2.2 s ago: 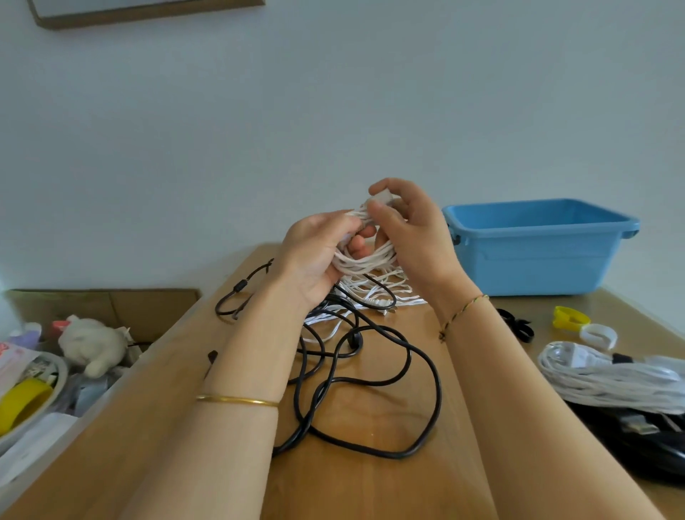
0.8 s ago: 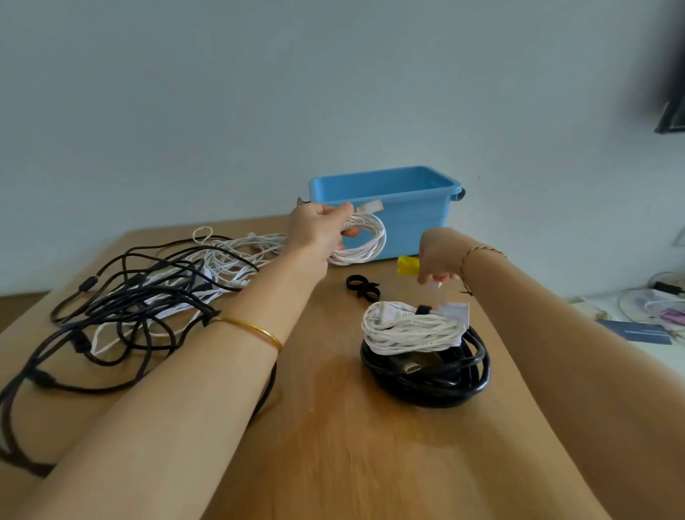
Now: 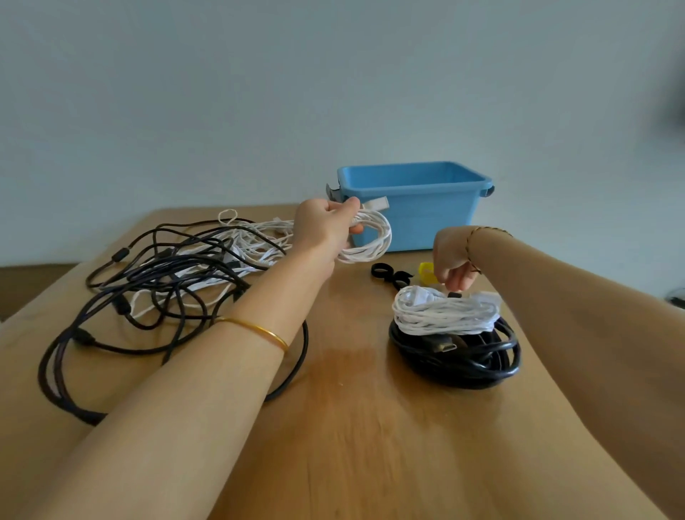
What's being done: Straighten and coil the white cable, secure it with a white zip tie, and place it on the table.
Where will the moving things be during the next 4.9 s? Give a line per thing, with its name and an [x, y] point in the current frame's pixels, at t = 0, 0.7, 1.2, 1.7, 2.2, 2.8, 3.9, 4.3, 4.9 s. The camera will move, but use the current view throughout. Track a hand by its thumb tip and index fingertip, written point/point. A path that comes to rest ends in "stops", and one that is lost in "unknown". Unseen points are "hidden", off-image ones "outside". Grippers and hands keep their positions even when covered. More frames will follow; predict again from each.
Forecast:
coiled white cable with plug: [366, 234] [375, 234] [372, 233] [368, 234] [270, 226] [252, 217] [231, 190] [239, 194] [241, 196]
white strap tie: [449, 278] [435, 282] [434, 272] [431, 255] [276, 188] [258, 209] [238, 170] [249, 181] [254, 178]
yellow strap tie: [427, 272] [409, 268] [407, 255] [407, 263] stops
left hand: [353, 198]/[353, 216] [364, 197]/[364, 213] [361, 197]/[361, 213] [356, 200]/[357, 215] [246, 187]/[254, 210] [241, 174]/[239, 185] [222, 169]/[215, 164] [236, 172]/[233, 181] [236, 170]/[240, 185]
right hand: [446, 277]/[443, 280] [418, 269]/[413, 273] [411, 265]/[408, 262] [413, 240]/[422, 242] [285, 191]/[279, 193] [271, 200]/[261, 202] [241, 200]/[246, 199] [248, 176]/[254, 180] [252, 178]/[250, 178]

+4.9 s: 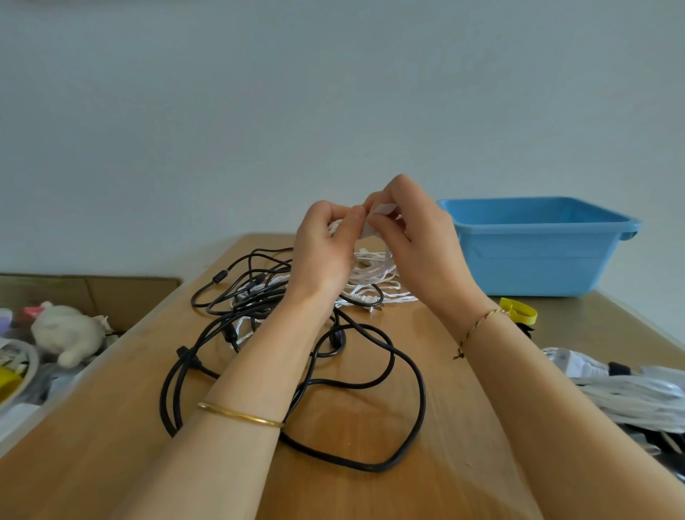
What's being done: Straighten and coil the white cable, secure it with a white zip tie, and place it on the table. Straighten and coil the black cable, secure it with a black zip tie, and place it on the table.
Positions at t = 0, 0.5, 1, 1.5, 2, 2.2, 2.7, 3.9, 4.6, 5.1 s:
coiled white cable with plug: [362, 231] [370, 244] [380, 257] [392, 259] [396, 258] [398, 261] [404, 267] [550, 502] outside outside
white strap tie: [377, 212] [377, 209] [381, 209] [393, 210] [383, 230] [385, 231] [393, 235] hidden hidden hidden
black cable: [216, 327] [216, 327] [216, 327] [216, 327] [216, 327] [216, 327] [216, 327] [216, 327] [216, 327] [284, 380]
left hand: [357, 203]/[360, 219] [355, 218]/[365, 224] [364, 230]/[366, 195] [394, 243]/[382, 164] [385, 244]/[383, 211] [390, 248]/[386, 220] [391, 253]/[392, 214] [587, 516]/outside outside/[637, 516] [285, 307]/[292, 258]
right hand: [376, 212]/[379, 214] [379, 208]/[375, 209] [377, 222]/[373, 221] [387, 220]/[387, 219] [385, 215]/[391, 236] [387, 218]/[393, 235] [391, 239]/[391, 247] [532, 315]/[537, 342] [459, 280]/[452, 291] [314, 286]/[329, 279]

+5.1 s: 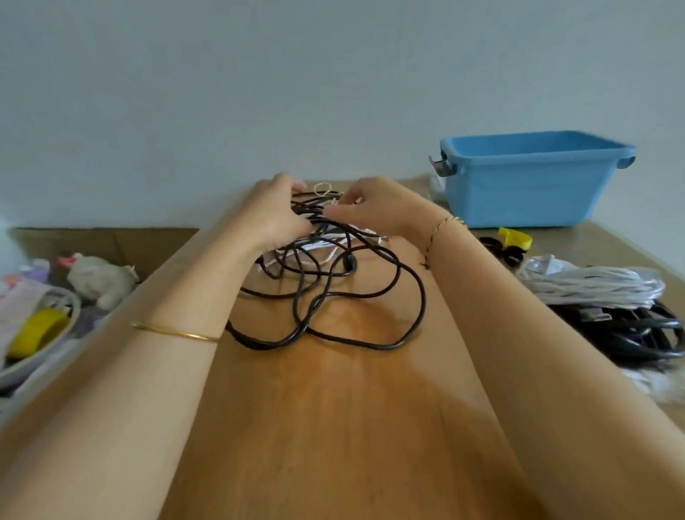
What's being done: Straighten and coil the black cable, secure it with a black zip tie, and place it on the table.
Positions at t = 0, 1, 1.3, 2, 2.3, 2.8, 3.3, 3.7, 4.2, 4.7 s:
black cable: [305, 289] [302, 251] [305, 247] [298, 241] [300, 234] [319, 234] [308, 220] [301, 223] [321, 234] [313, 242]
black cable with ferrite beads: [342, 263] [368, 205] [364, 201] [345, 187] [330, 192] [283, 227] [273, 228] stops
left hand: [303, 230]/[306, 188] [279, 153]/[275, 140] [340, 169]/[305, 146] [206, 95]/[234, 76] [211, 98]/[231, 110] [281, 193]/[280, 209] [298, 128]/[301, 127] [262, 119]/[281, 116] [270, 92]/[286, 81] [284, 129]/[280, 104]
right hand: [328, 208]/[341, 206] [340, 151]/[325, 155] [333, 143]/[316, 154] [380, 137]/[382, 143] [387, 111]/[382, 117] [384, 94]/[389, 68] [340, 122]/[341, 97] [325, 137]/[307, 139] [323, 188]/[317, 186] [322, 210]/[322, 218]

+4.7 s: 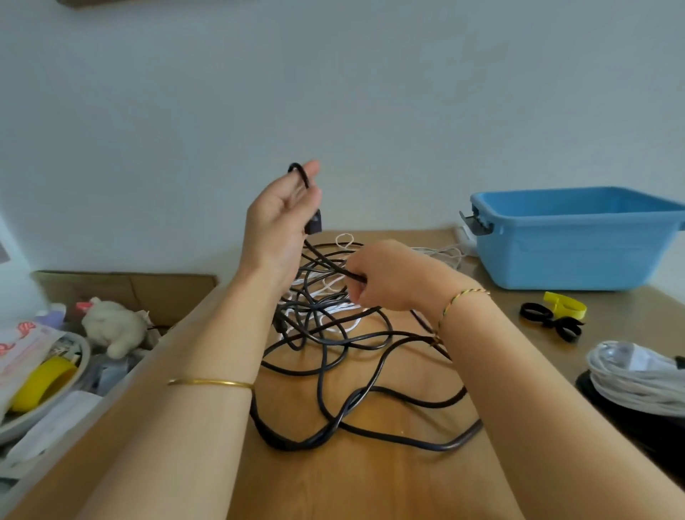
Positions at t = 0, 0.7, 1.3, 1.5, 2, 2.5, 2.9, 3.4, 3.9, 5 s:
black cable: [348, 322] [337, 303] [315, 296] [313, 291] [339, 269] [335, 259] [377, 271] [358, 250] [341, 279] [340, 228]
left hand: [316, 194]/[313, 167] [351, 216]/[336, 236] [320, 201]/[338, 227] [317, 198]/[340, 223] [283, 152]/[325, 146] [296, 177]/[310, 178] [354, 238]/[328, 256] [295, 153]/[321, 159] [271, 169]/[283, 179] [320, 253]/[337, 239]
right hand: [354, 278]/[354, 287] [387, 216]/[380, 203] [360, 266]/[370, 228] [343, 254]/[330, 245] [339, 230]/[340, 255] [349, 282]/[355, 283] [352, 214]/[371, 205] [361, 296]/[358, 292] [331, 292]/[332, 299] [350, 211]/[347, 205]

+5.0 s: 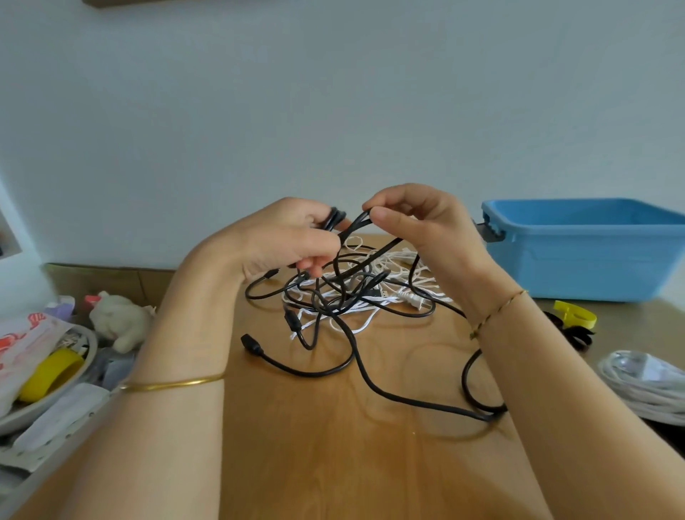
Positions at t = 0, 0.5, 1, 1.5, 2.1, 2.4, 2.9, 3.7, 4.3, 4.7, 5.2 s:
black cable: [359, 231] [377, 232] [375, 221] [358, 209] [382, 222] [390, 235] [364, 225] [398, 64] outside [395, 88] [380, 161]
left hand: [338, 255]/[354, 242] [326, 223]/[337, 235] [296, 198]/[310, 206] [276, 165]/[297, 164] [318, 188]/[326, 201] [344, 209]/[359, 225] [338, 165]/[364, 163] outside outside outside [330, 71]/[350, 71]
right hand: [369, 215]/[367, 208] [384, 200]/[382, 201] [460, 158]/[456, 198] [421, 231]/[409, 221] [432, 234]/[422, 221] [387, 216]/[378, 202] [363, 229]/[354, 212] [390, 88]/[386, 77] outside [396, 186]/[408, 175] [373, 248]/[366, 275]

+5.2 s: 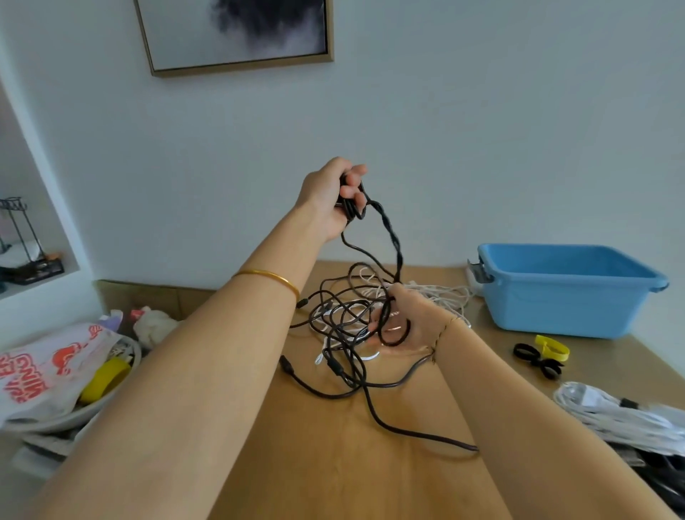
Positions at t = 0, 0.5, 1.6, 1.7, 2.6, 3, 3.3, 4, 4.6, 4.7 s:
black cable: [387, 228] [393, 192] [424, 152] [431, 135] [377, 120] [382, 137] [374, 185] [369, 170] [358, 128] [357, 110]
black cable with ferrite beads: [355, 370] [355, 370] [355, 370] [355, 370] [355, 370] [355, 370] [355, 370] [395, 332] [382, 335] [374, 331]
left hand: [351, 170]/[366, 171] [367, 232]/[377, 243] [367, 111]/[382, 115] [370, 102]/[382, 108] [340, 154]/[355, 160] [344, 166]/[355, 171] [353, 207]/[366, 215] [325, 182]/[338, 186] [308, 140]/[315, 145] [301, 116]/[309, 122]
right hand: [382, 289]/[375, 312] [428, 204]/[410, 204] [405, 207]/[384, 238] [419, 191]/[397, 217] [407, 130]/[407, 157] [409, 132]/[399, 158] [404, 154]/[391, 188] [410, 313]/[403, 318] [398, 337]/[400, 337] [412, 345]/[413, 340]

